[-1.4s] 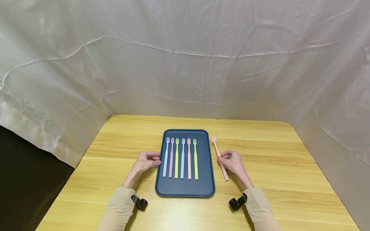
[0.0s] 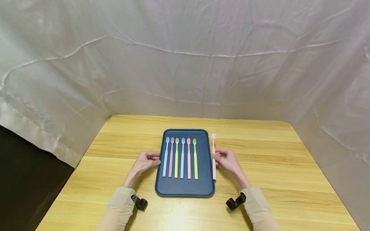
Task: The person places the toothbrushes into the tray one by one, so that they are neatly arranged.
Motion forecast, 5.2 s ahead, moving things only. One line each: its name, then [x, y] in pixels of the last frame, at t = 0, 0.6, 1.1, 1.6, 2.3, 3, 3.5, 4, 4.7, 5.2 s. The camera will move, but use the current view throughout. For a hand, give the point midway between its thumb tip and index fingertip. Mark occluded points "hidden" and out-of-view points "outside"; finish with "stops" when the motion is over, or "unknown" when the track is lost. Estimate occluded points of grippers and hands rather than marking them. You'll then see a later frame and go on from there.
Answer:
pink toothbrush: [214, 157] [207, 157] [204, 157] stops
right hand: [214, 154] [207, 154] [205, 155] [203, 157] [202, 157] [203, 161] [202, 161] [202, 161] [202, 161] [205, 157]

